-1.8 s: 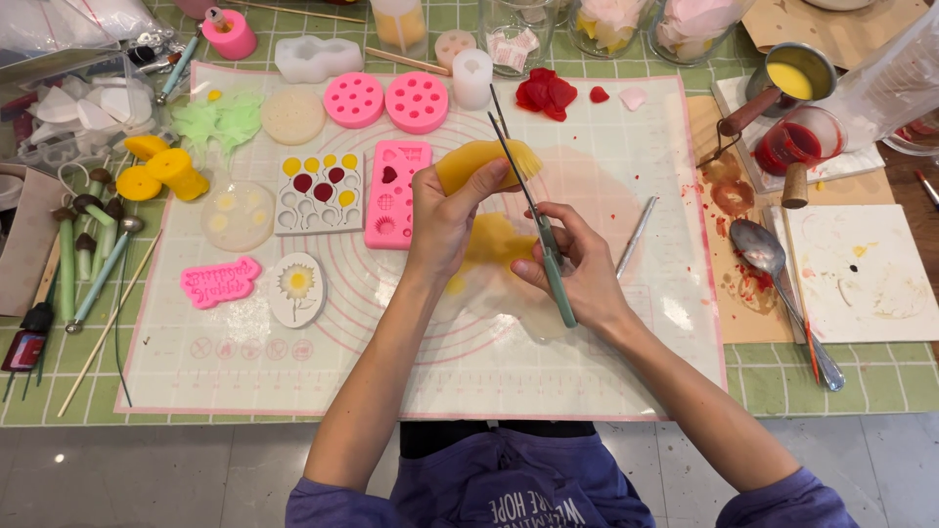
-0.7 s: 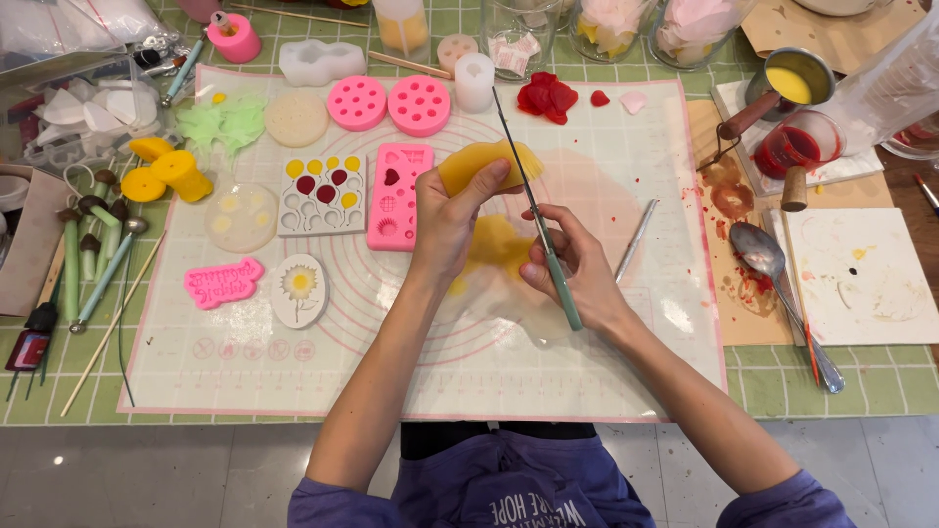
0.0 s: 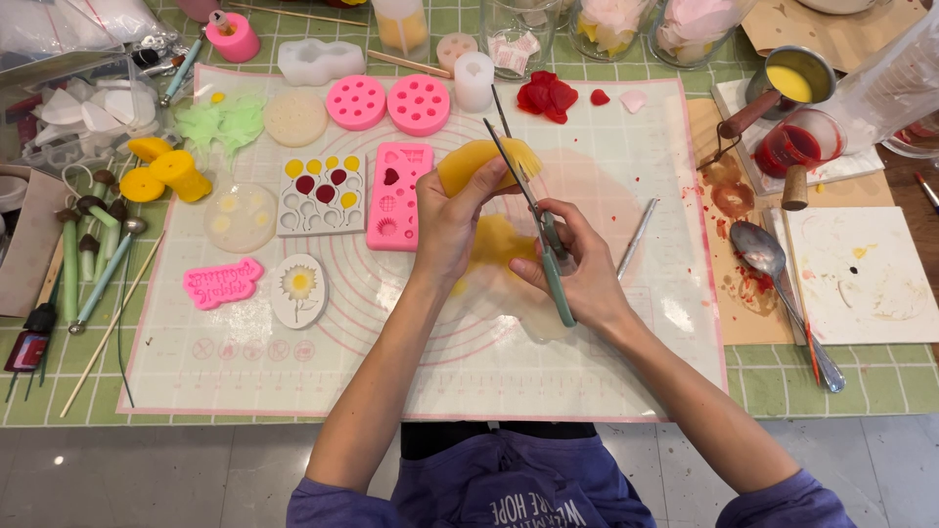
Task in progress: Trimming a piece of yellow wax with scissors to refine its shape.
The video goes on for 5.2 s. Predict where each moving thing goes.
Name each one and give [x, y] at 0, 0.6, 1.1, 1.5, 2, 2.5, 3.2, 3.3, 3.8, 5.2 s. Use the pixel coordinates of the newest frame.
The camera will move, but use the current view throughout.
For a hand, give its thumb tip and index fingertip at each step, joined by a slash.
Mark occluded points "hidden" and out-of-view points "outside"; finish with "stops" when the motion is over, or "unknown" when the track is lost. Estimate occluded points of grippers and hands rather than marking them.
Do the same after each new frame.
green-handled scissors: [538, 217] [538, 215] [574, 205] [624, 164] [616, 167] [618, 167] [532, 229] [533, 228] [541, 218] [543, 217]
yellow wax strip: [486, 161] [488, 162] [471, 155] [527, 199] [527, 200] [524, 197] [468, 152] [472, 154] [491, 168] [491, 167]
left hand: [494, 163]/[507, 153] [496, 166]/[507, 153] [479, 160]/[494, 152] [542, 208]/[544, 206] [545, 208]/[544, 211] [540, 203]/[542, 208] [464, 156]/[480, 152] [473, 161]/[487, 154] [501, 176]/[514, 172] [501, 176]/[516, 168]
right hand: [511, 268]/[533, 208] [509, 273]/[537, 200] [525, 265]/[554, 192] [571, 220]/[583, 177] [561, 224]/[581, 179] [562, 220]/[583, 175] [521, 292]/[517, 224] [518, 294]/[519, 222] [519, 287]/[536, 207] [525, 273]/[538, 218]

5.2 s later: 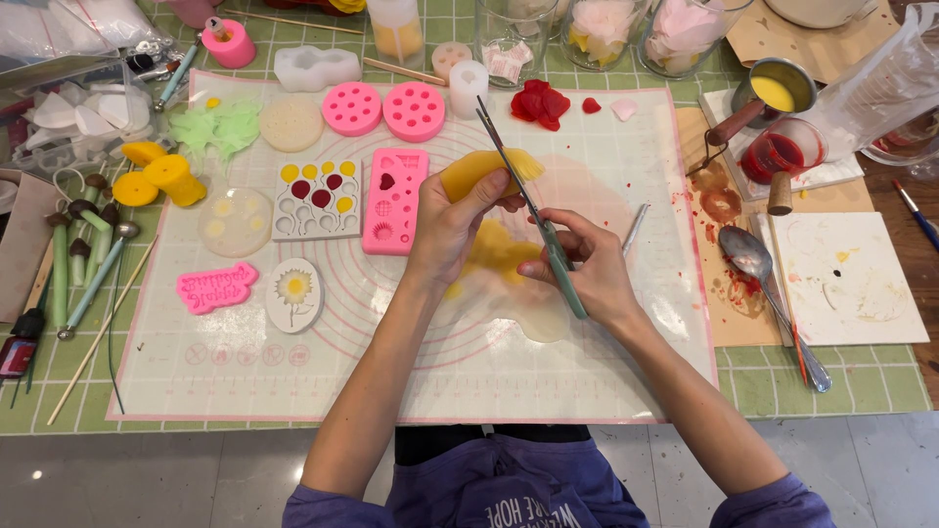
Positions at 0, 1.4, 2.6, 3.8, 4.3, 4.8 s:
right hand: [520, 273]/[534, 218] [515, 284]/[536, 205] [509, 296]/[534, 206] [519, 275]/[533, 218] stops

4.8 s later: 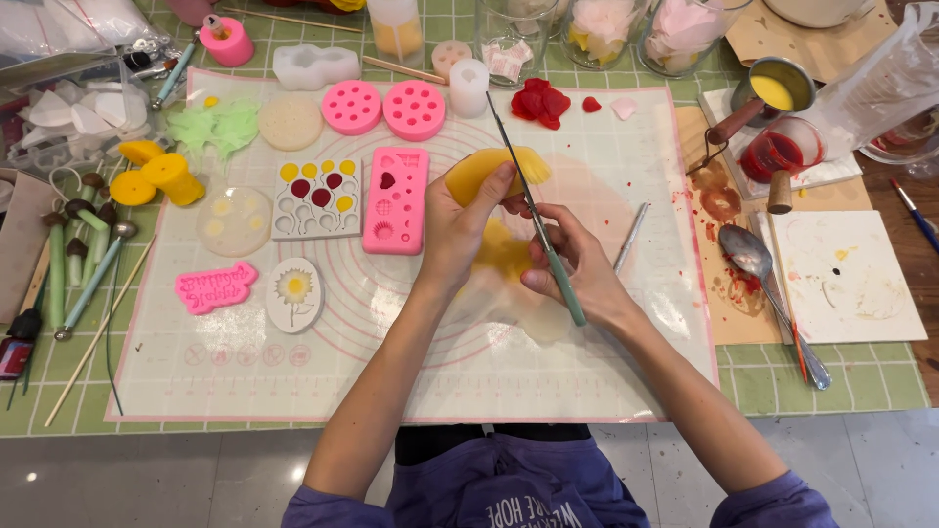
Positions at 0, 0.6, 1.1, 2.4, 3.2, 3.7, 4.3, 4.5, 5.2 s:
green-handled scissors: [538, 223] [536, 215] [535, 213] [611, 182] [610, 178] [621, 176] [632, 172] [633, 172] [655, 177]
yellow wax strip: [493, 166] [494, 168] [494, 168] [549, 235] [550, 239] [557, 244] [563, 238] stops
left hand: [505, 167]/[521, 172] [504, 169]/[520, 172] [506, 168]/[519, 172] [555, 215]/[560, 203] [547, 208]/[548, 206] [552, 214]/[554, 208] [551, 209]/[556, 197] stops
right hand: [518, 281]/[525, 215] [513, 288]/[534, 203] [510, 294]/[534, 200] [564, 235]/[587, 187] [560, 242]/[578, 190] [567, 226]/[591, 185] [573, 215]/[603, 174] [572, 216]/[603, 175] [582, 214]/[616, 176]

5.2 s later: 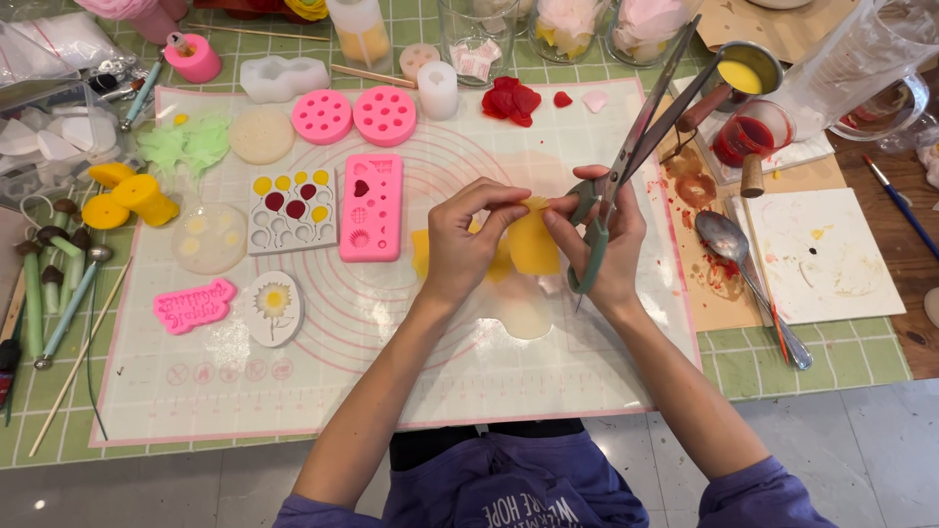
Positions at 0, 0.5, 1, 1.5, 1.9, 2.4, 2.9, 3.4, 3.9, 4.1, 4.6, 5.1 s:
green-handled scissors: [618, 172] [594, 172] [596, 181] [611, 181] [611, 180] [599, 163] [607, 159] [609, 161] [579, 194] [572, 192] [579, 189] [568, 201]
yellow wax strip: [533, 238] [520, 244] [520, 246] [520, 247] [519, 246] [520, 242] [517, 237] [545, 221] [541, 231] [539, 232] [539, 252] [542, 269]
left hand: [520, 208]/[524, 195] [515, 208]/[526, 200] [513, 209]/[523, 201] [512, 210]/[522, 202] [510, 208]/[520, 199] [511, 206]/[519, 197] [509, 206]/[518, 197] [507, 206]/[516, 187] [516, 221]/[518, 219] [516, 221]/[516, 221] [507, 232]/[517, 240] [515, 257]/[518, 256]
right hand: [550, 212]/[580, 173] [544, 223]/[559, 180] [544, 224]/[562, 179] [548, 223]/[567, 181] [547, 223]/[568, 180] [546, 217]/[561, 173] [550, 208]/[564, 174] [551, 225]/[571, 173] [545, 239]/[554, 183] [542, 241]/[552, 185] [552, 258]/[549, 200] [553, 280]/[542, 222]

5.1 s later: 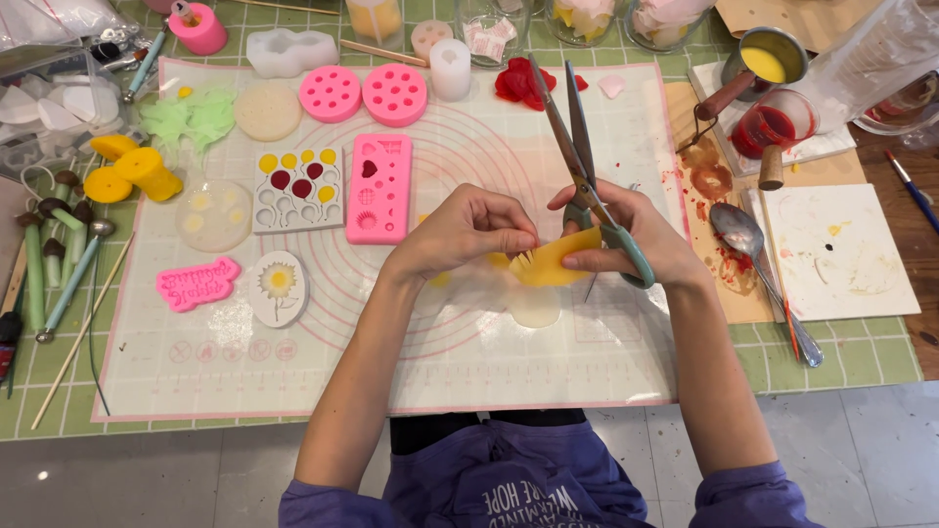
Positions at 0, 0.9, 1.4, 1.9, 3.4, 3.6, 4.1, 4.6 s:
green-handled scissors: [585, 189] [582, 187] [578, 189] [575, 189] [643, 179] [654, 198] [656, 198] [701, 164]
yellow wax strip: [556, 258] [554, 233] [550, 233] [550, 235] [575, 201] [577, 207] [573, 219] [579, 186]
left hand: [528, 245]/[532, 244] [525, 221]/[523, 221] [524, 220]/[519, 221] [518, 222]/[518, 224] [540, 208]/[545, 192] [540, 216]/[550, 197] [536, 220]/[550, 209] [518, 189]/[531, 155]
right hand: [567, 270]/[558, 210] [562, 243]/[562, 186] [560, 244]/[558, 189] [561, 244]/[558, 188] [571, 208]/[611, 163] [576, 211]/[621, 171] [577, 211]/[621, 172] [602, 194]/[653, 146]

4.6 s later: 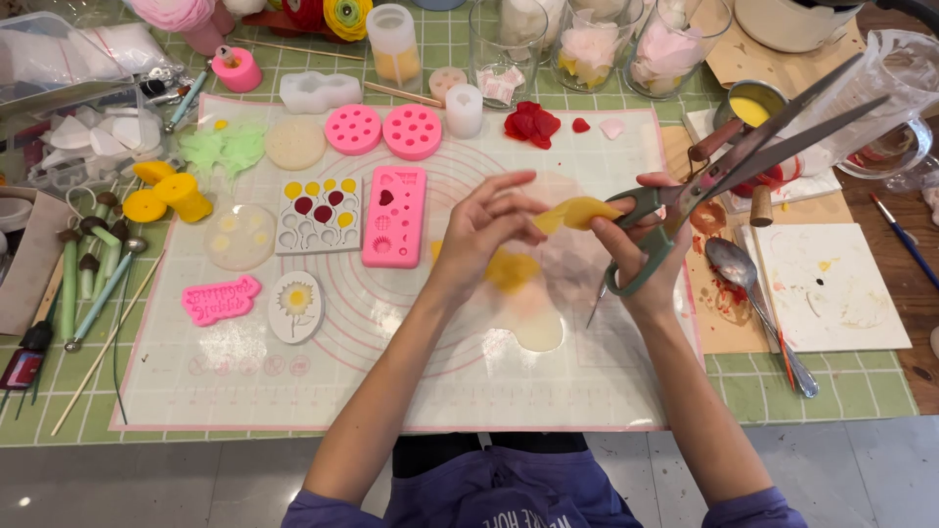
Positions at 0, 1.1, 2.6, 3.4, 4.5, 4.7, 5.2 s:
green-handled scissors: [687, 197] [581, 193] [524, 240] stops
yellow wax strip: [575, 214] [467, 166] [431, 156] [486, 185] stops
left hand: [520, 216]/[532, 186] [453, 175]/[453, 161] [433, 175]/[431, 151] [486, 190]/[491, 187] stops
right hand: [597, 222]/[643, 180] [623, 237]/[538, 214] [513, 305]/[526, 259] [511, 301]/[530, 268] [509, 292]/[540, 281] stops

